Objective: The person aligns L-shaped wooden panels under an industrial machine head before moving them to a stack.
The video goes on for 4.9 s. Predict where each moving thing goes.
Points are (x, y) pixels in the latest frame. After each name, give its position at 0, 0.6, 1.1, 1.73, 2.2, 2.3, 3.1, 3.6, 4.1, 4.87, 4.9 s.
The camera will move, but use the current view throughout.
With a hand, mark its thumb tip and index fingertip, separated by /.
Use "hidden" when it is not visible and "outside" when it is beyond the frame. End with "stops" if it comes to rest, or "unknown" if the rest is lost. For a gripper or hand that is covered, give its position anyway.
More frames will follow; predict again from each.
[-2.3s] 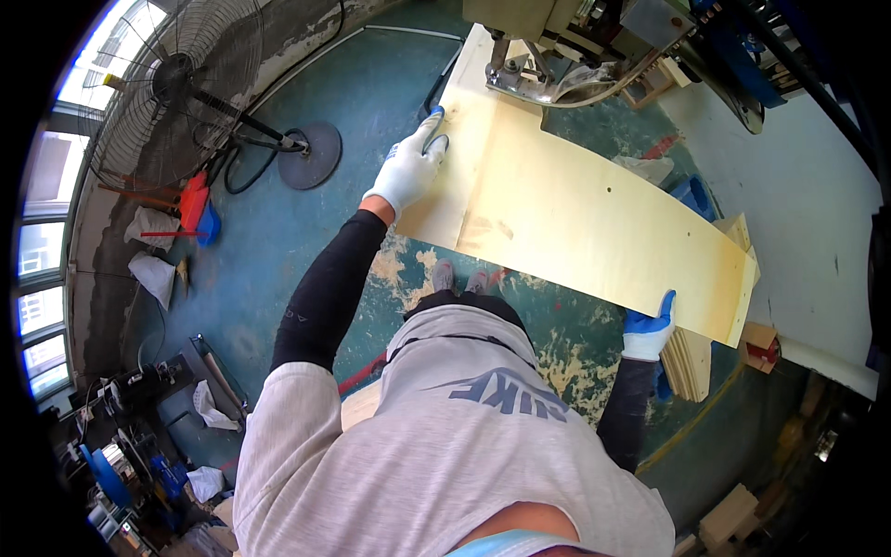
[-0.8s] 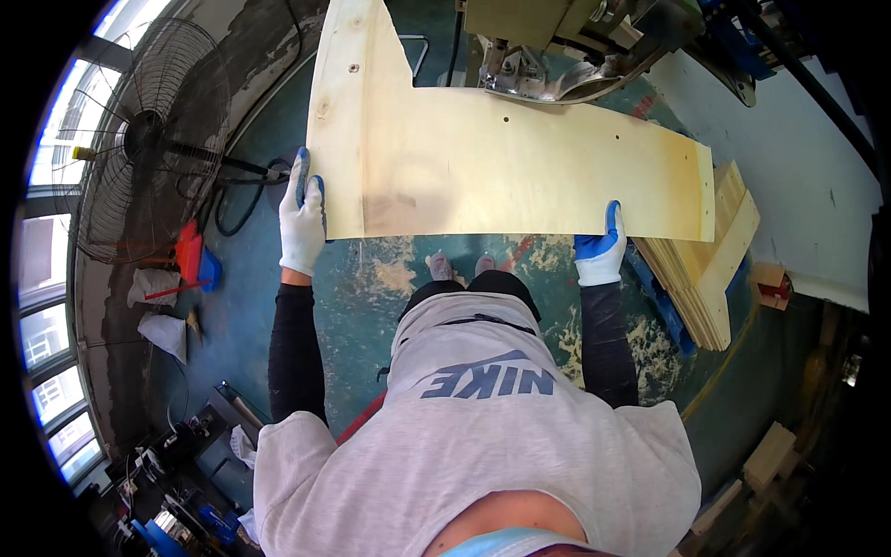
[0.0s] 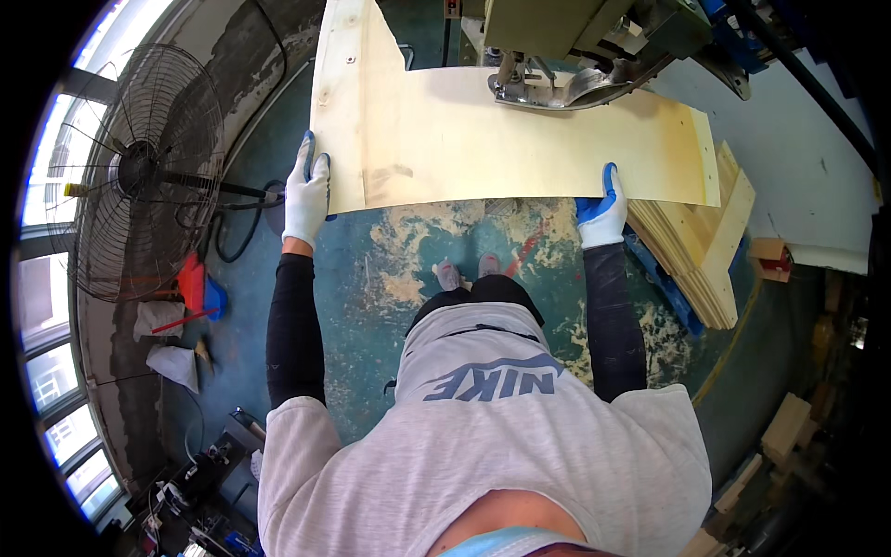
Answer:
L-shaped plywood panel: (480, 139) (490, 145) (476, 192) (424, 187) (419, 186) (421, 188) (421, 257) (393, 254) (392, 258) (383, 283) (378, 292)
left hand: (322, 158)/(307, 135) (327, 159)/(310, 139) (307, 245)/(303, 235) (271, 281)/(266, 274) (277, 274)/(270, 266) (275, 270)/(268, 262) (268, 377)/(270, 375) (273, 393)/(271, 389) (275, 393)/(274, 388) (274, 424)/(274, 419) (274, 430)/(273, 426)
right hand: (614, 169)/(602, 159) (614, 175)/(603, 165) (646, 190)/(629, 174) (583, 148)/(570, 138) (584, 143)/(570, 135) (584, 146)/(571, 138) (616, 159)/(593, 147) (573, 133)/(558, 127) (572, 134)/(563, 130) (554, 164)/(542, 154) (546, 169)/(535, 159)

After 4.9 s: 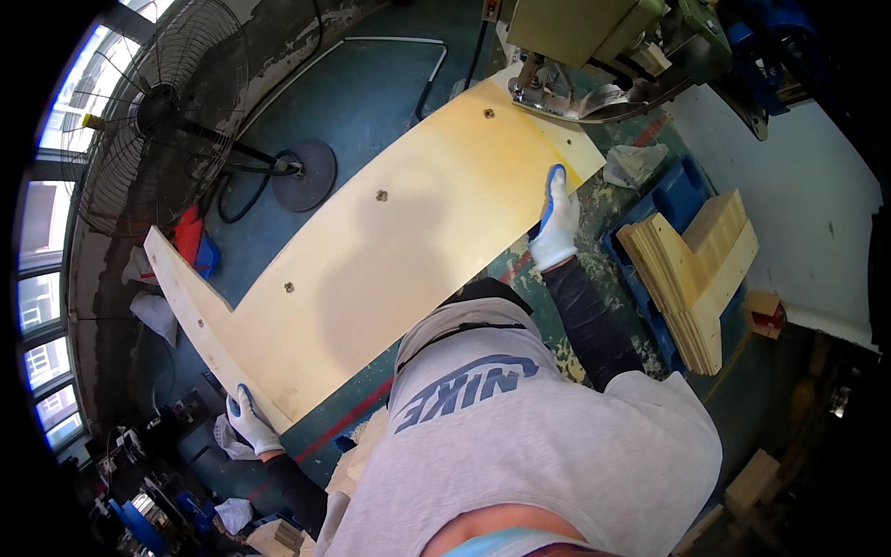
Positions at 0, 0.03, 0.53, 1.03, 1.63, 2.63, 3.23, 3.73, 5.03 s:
L-shaped plywood panel: (369, 265) (362, 273) (362, 265) (357, 264) (344, 256) (342, 271) (640, 269) (713, 289) (707, 257)
left hand: (241, 388)/(241, 384) (239, 395)/(240, 391) (246, 399)/(246, 394) (241, 394)/(240, 389) (247, 401)/(248, 394) (234, 410)/(239, 406) (492, 318)/(491, 320) (693, 263)/(689, 245) (701, 245)/(699, 224)
right hand: (557, 173)/(547, 162) (549, 177)/(539, 166) (529, 161)/(522, 155) (509, 188)/(500, 185) (484, 155)/(473, 152) (489, 191)/(475, 183) (691, 311)/(694, 294) (732, 306)/(730, 298) (723, 292)/(729, 299)

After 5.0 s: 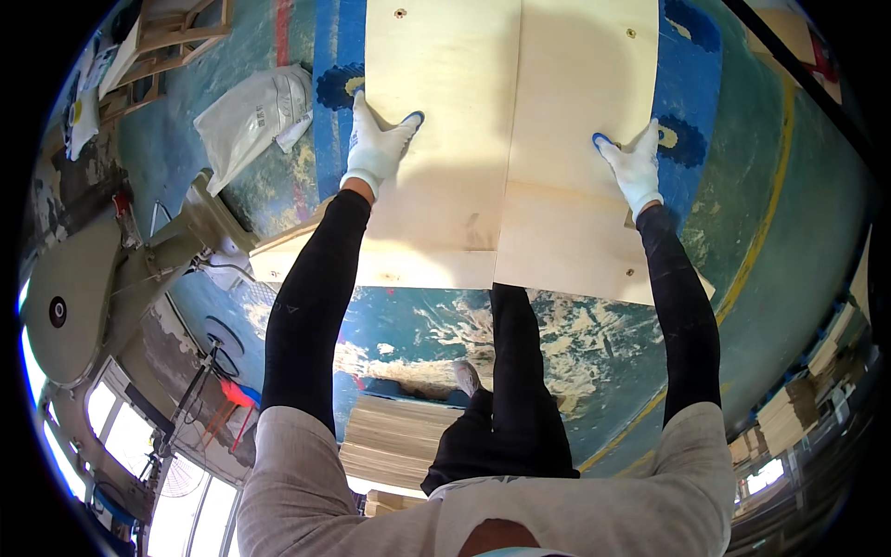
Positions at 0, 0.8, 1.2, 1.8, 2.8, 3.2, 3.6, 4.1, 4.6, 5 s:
L-shaped plywood panel: (439, 132) (420, 195) (420, 195) (420, 195) hidden hidden hidden hidden hidden hidden
L-shaped plywood panel: hidden (375, 520) (384, 509) (369, 513) (232, 517) (192, 495) (198, 509) (188, 510) stops
left hand: (411, 117)/(361, 91) (370, 445)/(370, 437) (380, 483)/(384, 487) (356, 475)/(354, 469) (257, 457)/(263, 454) (200, 427)/(211, 426) (200, 470)/(206, 466) (182, 464)/(187, 459) (179, 455)/(186, 452) (175, 458)/(182, 455)
right hand: (597, 137)/(650, 120) (402, 366)/(398, 351) (374, 449)/(374, 440) (370, 471)/(369, 460) (238, 495)/(233, 476) (200, 487)/(194, 470) (233, 488)/(229, 471) (220, 491)/(213, 474) (213, 488)/(208, 468) (211, 487)/(204, 469)

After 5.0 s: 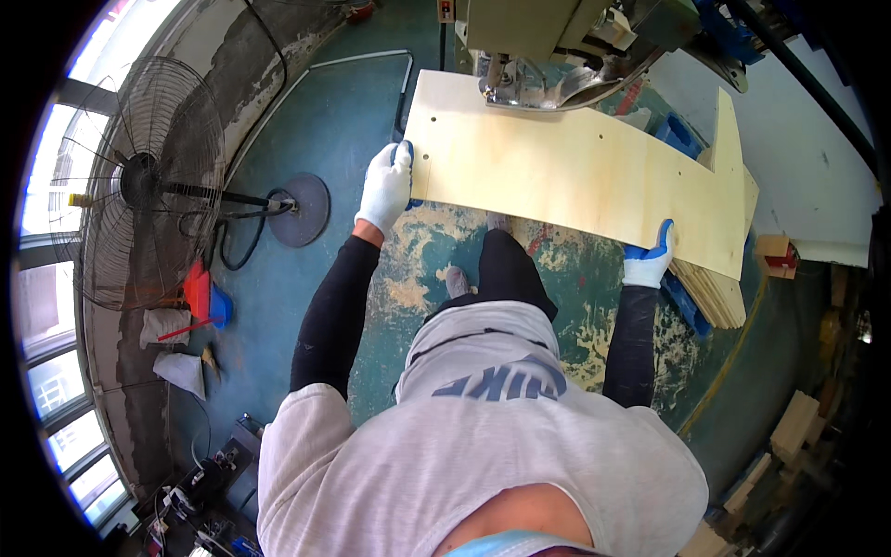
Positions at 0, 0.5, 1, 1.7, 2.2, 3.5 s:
L-shaped plywood panel: (589, 171) (601, 169) (622, 163) (622, 159) (629, 151) (521, 186)
left hand: (406, 144)/(410, 162) (413, 149)/(417, 145) (451, 140)/(451, 138) (439, 143)/(450, 166) (451, 115)/(460, 139) (289, 186)/(296, 177)
right hand: (672, 223)/(660, 207) (682, 225)/(670, 208) (695, 217)/(681, 202) (696, 211)/(684, 194) (695, 202)/(681, 185) (593, 224)/(577, 208)

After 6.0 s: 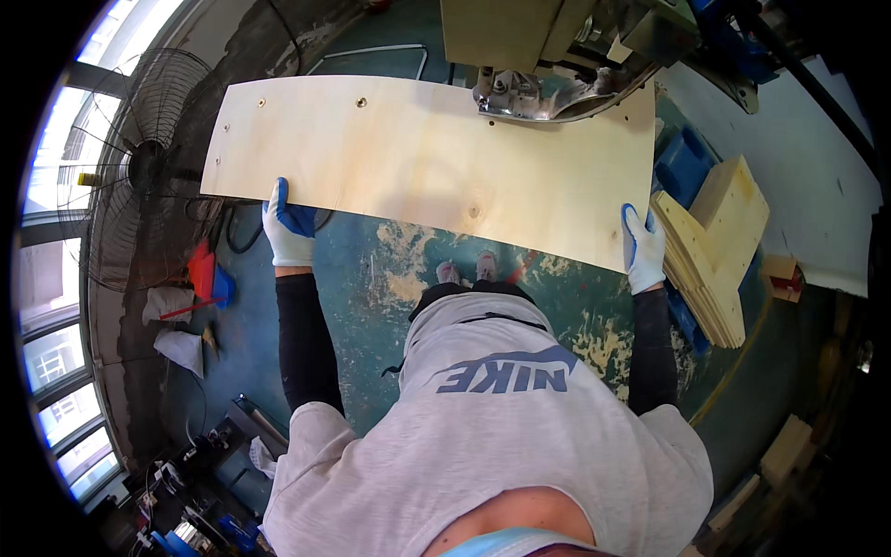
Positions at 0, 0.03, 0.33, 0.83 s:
right hand: (630, 209)/(632, 196) (628, 205)/(630, 193) (630, 187)/(631, 175) (628, 181)/(630, 167)

